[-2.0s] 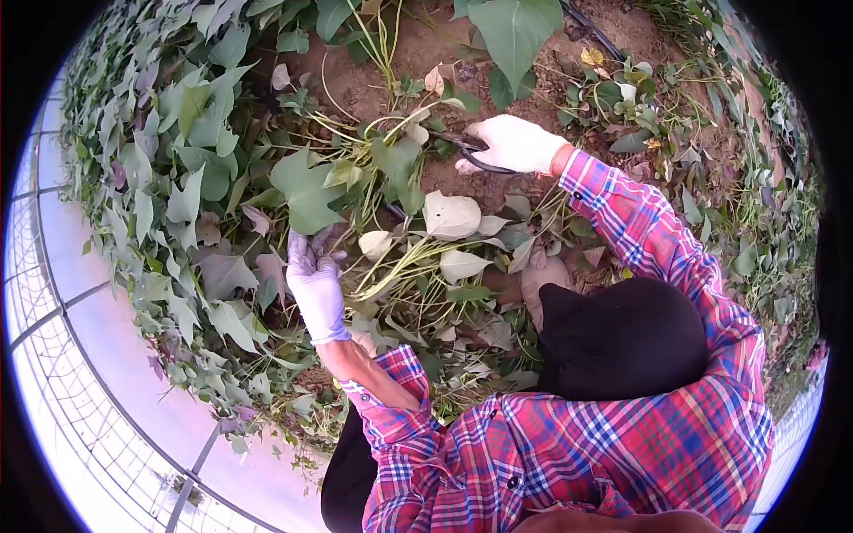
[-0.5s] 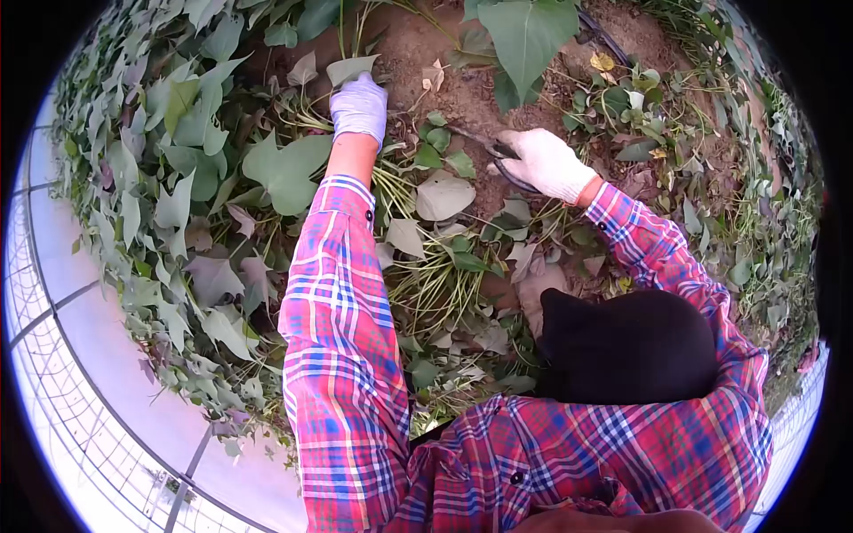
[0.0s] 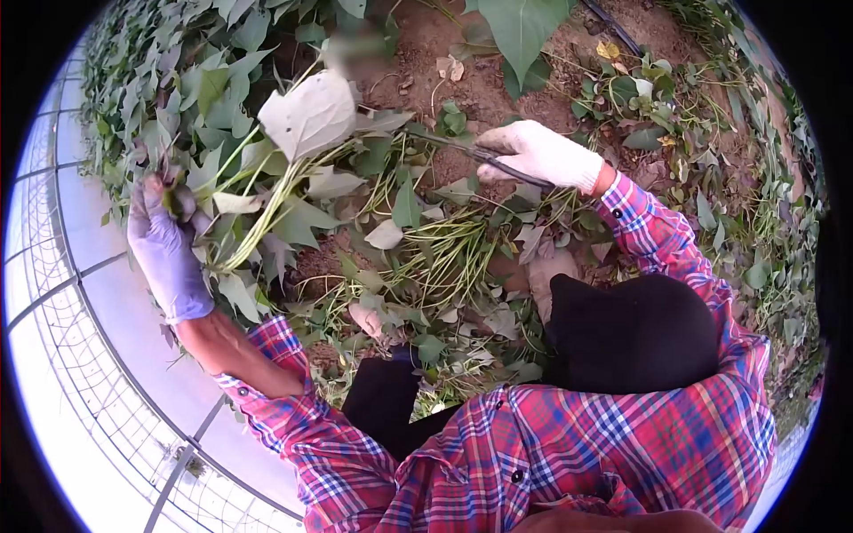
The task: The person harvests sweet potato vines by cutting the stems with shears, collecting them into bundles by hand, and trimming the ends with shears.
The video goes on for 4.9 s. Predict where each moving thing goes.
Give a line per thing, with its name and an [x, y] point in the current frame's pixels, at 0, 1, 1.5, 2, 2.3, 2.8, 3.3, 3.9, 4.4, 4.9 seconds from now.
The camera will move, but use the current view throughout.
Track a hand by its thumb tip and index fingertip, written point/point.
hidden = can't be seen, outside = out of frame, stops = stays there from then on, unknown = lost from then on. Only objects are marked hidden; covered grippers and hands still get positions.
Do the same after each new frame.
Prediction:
black metal shears: [480, 155] [444, 147] [468, 138] [379, 195] [349, 218] [356, 170] [332, 210] [335, 210] [343, 207] [309, 216]
vine bunch with a large pale leaf: [273, 180] [404, 271] [357, 266] hidden hidden hidden hidden hidden hidden hidden
small leafy vine bunch: hidden hidden hidden [251, 227] [251, 227] [251, 227] [251, 229] [252, 219] [231, 267] [296, 349]
left hand: [155, 177]/[176, 173] [399, 259]/[399, 248] [249, 212]/[255, 198] [264, 295]/[266, 282] [260, 288]/[254, 271] [284, 242]/[280, 220] [291, 229]/[295, 213] [296, 204]/[294, 193] [203, 288]/[195, 280] [274, 322]/[264, 310]
right hand: [482, 172]/[482, 149] [431, 154]/[441, 157] [465, 142]/[461, 150] [388, 212]/[388, 192] [345, 233]/[359, 207] [345, 183]/[364, 162] [341, 225]/[345, 199] [348, 213]/[356, 200] [355, 210]/[359, 195] [295, 233]/[334, 230]

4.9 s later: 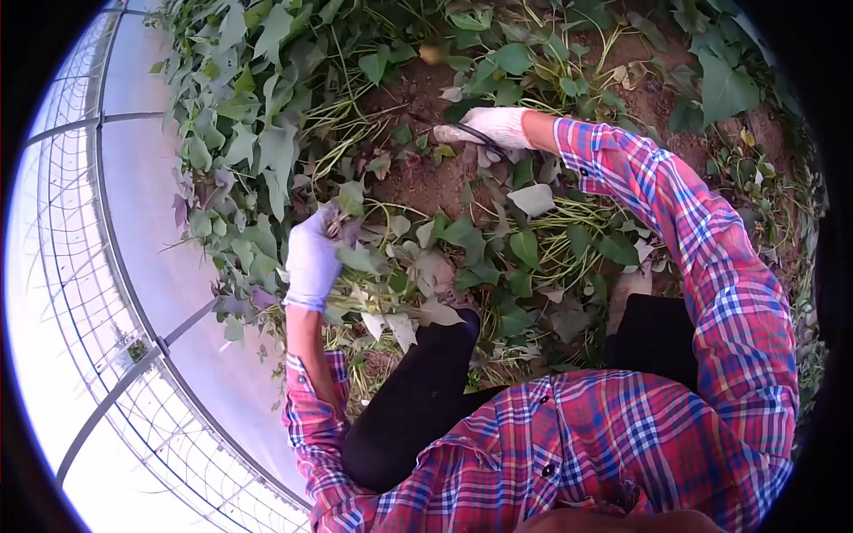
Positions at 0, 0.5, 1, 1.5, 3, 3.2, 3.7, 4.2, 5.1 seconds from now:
black metal shears: [453, 128] [461, 126] [458, 129] [387, 169] [303, 440] [298, 445] [280, 392] [278, 468] [244, 457]
small leafy vine bunch: [373, 266] [410, 233] [410, 233] [410, 233] hidden hidden hidden hidden hidden
bundle of long leafy vines: [340, 133] [335, 119] [346, 120] [337, 223] outside [407, 516] [440, 494] outside [295, 510]
left hand: [355, 226]/[346, 208] [359, 150]/[358, 131] [365, 159]/[359, 143] [357, 241]/[350, 225] outside/[384, 532] [405, 497]/[406, 497] [430, 484]/[431, 487] outside [254, 471]/[235, 449]
right hand: [436, 136]/[465, 157] [442, 118]/[463, 149] [439, 137]/[464, 149] [393, 197]/[394, 176] [334, 448]/[304, 432] [326, 454]/[297, 437] [319, 404]/[286, 379] [319, 482]/[287, 448] [293, 470]/[244, 446]

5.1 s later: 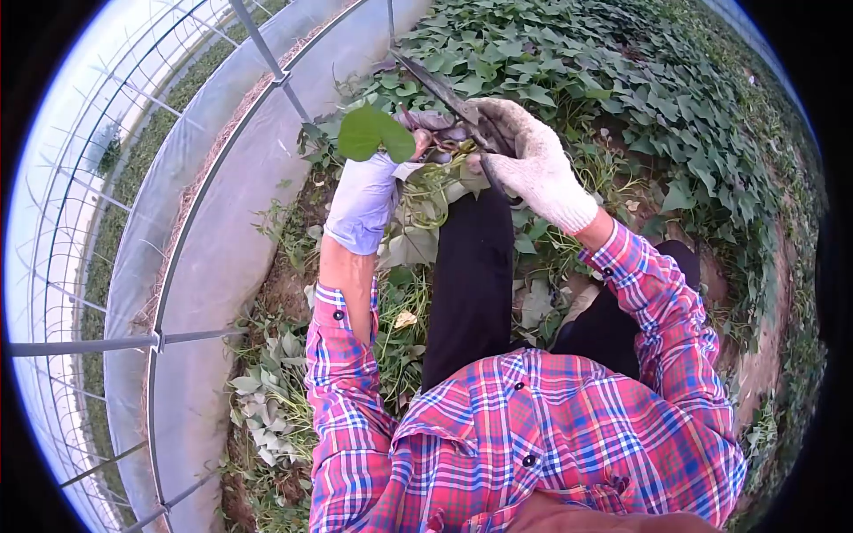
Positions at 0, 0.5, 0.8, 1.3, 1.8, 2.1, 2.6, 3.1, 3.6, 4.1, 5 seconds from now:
black metal shears: [460, 113] [547, 83] [465, 200] [455, 202] [446, 193] [446, 184] [499, 155] [491, 150] [486, 147] [466, 148] [392, 220]
bundle of long leafy vines: [420, 180] [424, 180] [434, 180] [418, 210] [405, 235] [416, 228] [335, 269] [243, 385] [308, 394] [287, 350] [400, 268]
left hand: [420, 132]/[420, 114] [326, 208]/[344, 200] [444, 234]/[445, 214] [437, 227]/[422, 210] [382, 236]/[362, 219] [426, 236]/[417, 219] [292, 282]/[297, 275] [251, 417]/[252, 414] [310, 416]/[312, 415] [281, 363]/[279, 356] [384, 228]/[372, 208]
right hand: [477, 156]/[473, 111] [539, 110]/[538, 62] [498, 196]/[463, 164] [489, 209]/[460, 172] [485, 202]/[454, 169] [479, 200]/[451, 164] [496, 178]/[493, 143] [486, 174]/[482, 147] [481, 174]/[480, 147] [469, 178]/[469, 147] [406, 243]/[396, 209]

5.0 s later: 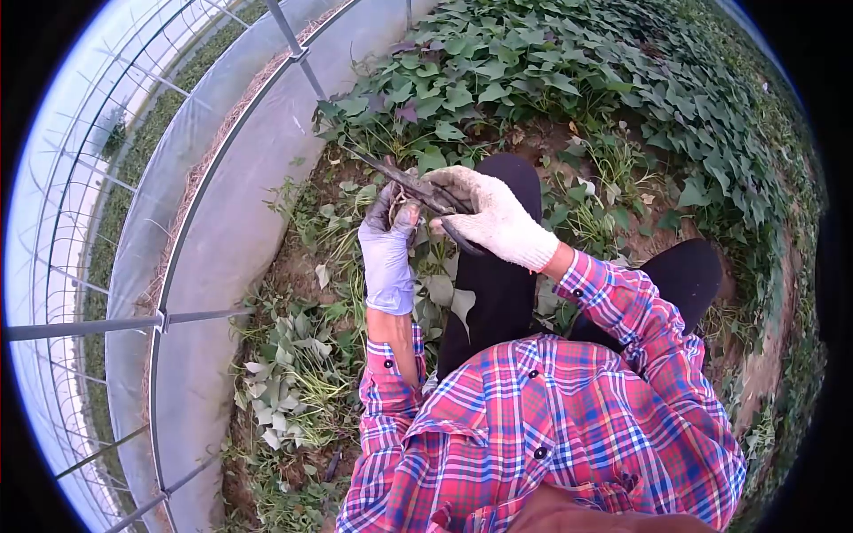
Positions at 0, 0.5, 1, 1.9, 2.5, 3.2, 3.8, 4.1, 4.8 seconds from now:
black metal shears: [424, 195] [402, 193] [589, 156] [618, 162] [633, 183] [583, 149] [544, 126] [523, 116] [445, 137]
bundle of long leafy vines: [424, 247] [379, 223] [329, 254] [538, 156] [521, 175] [519, 186] [519, 186] [519, 186] hidden
thin-stemmed vine bunch: hidden hidden hidden hidden hidden [463, 100] [387, 165] [380, 145] [398, 122]
left hand: [414, 203]/[399, 183] [371, 214]/[360, 195] [283, 230]/[285, 220] [562, 148]/[562, 150] [559, 184]/[558, 186] [473, 117]/[470, 109] [381, 187]/[374, 188] [348, 160]/[339, 156] [463, 175]/[460, 159]
right hand: [438, 219]/[428, 184] [409, 228]/[408, 189] [584, 164]/[586, 167] [618, 163]/[621, 163] [628, 184]/[627, 186] [592, 159]/[587, 147] [505, 117]/[502, 118] [519, 114]/[521, 121] [445, 137]/[442, 142]

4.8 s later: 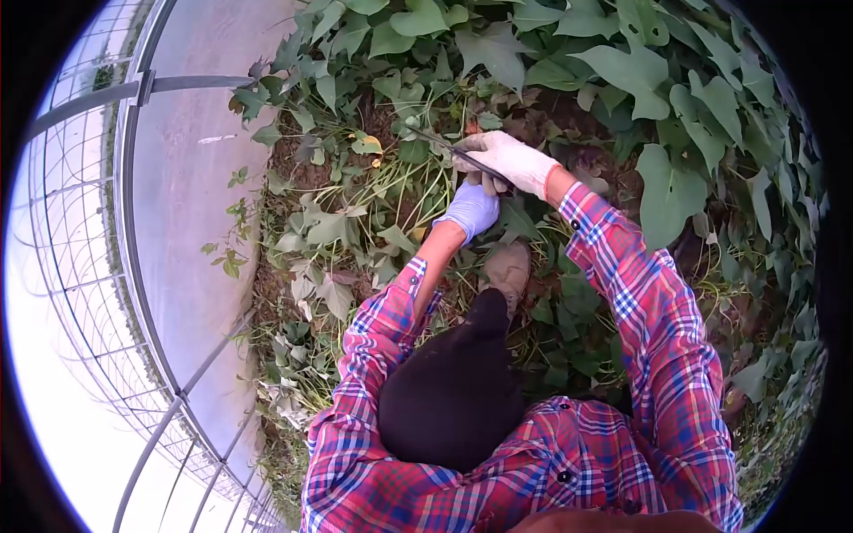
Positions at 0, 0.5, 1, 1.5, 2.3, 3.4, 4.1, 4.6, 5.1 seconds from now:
black metal shears: [460, 155] [482, 156] [428, 169] [403, 183] [395, 191] [419, 204] [444, 219] [493, 252] [349, 210]
vine bunch with pale green stems: [407, 180] [408, 179] [353, 180] [353, 181] [355, 187] [345, 197] [337, 227] [282, 302] [271, 247]
left hand: [491, 195]/[490, 164] [423, 142]/[405, 136] [353, 187]/[349, 175] [363, 178]/[359, 174] [372, 185]/[367, 182] [366, 201]/[362, 193] [358, 243]/[352, 232] [228, 332]/[220, 321] [303, 193]/[312, 176]
right hand: [459, 160]/[455, 160] [477, 161]/[478, 164] [429, 170]/[424, 180] [401, 175]/[403, 198] [391, 183]/[393, 206] [414, 206]/[422, 225] [436, 221]/[440, 237] [485, 253]/[487, 264] [333, 203]/[359, 222]

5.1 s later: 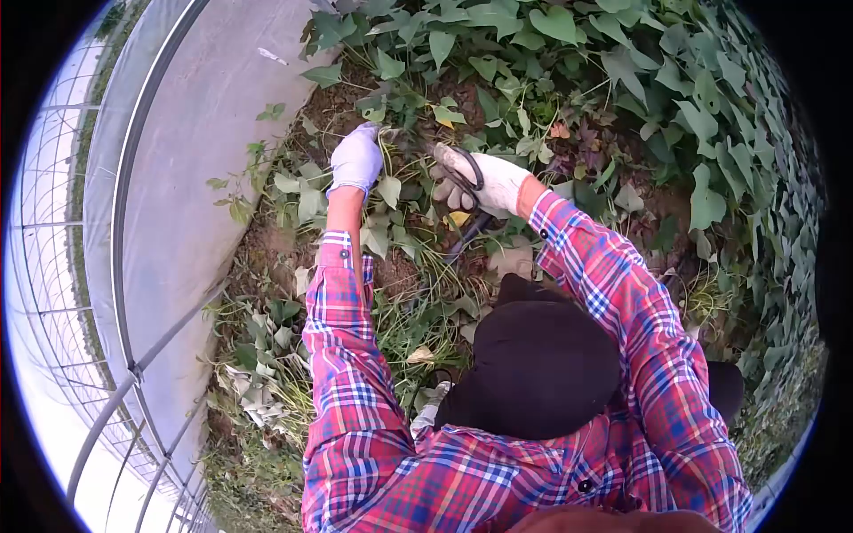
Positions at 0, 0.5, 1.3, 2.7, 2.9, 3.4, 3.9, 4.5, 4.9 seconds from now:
black metal shears: [446, 164] [454, 175] [475, 148] [470, 112] [464, 121] [450, 134] [447, 135] [449, 143] [490, 130]
sparse leafy vine stems: [380, 153] [369, 153] [354, 125] [335, 117] stops
vine bunch with dark green leaves: hidden hidden [366, 67] [379, 74] [367, 84] [368, 85] [377, 85] [386, 88] [369, 83]
left hand: [368, 140]/[379, 126] [396, 154]/[400, 153] [384, 123]/[387, 121] [401, 97]/[400, 97] [388, 116]/[390, 110] [388, 124]/[399, 112] [394, 125]/[405, 114] [400, 123]/[408, 112] [389, 115]/[400, 104]
right hand: [442, 149]/[443, 182] [453, 164]/[455, 195] [477, 138]/[467, 158] [489, 95]/[457, 127] [478, 102]/[452, 127] [468, 110]/[435, 149] [462, 114]/[433, 139] [455, 121]/[438, 149] [485, 121]/[478, 148]

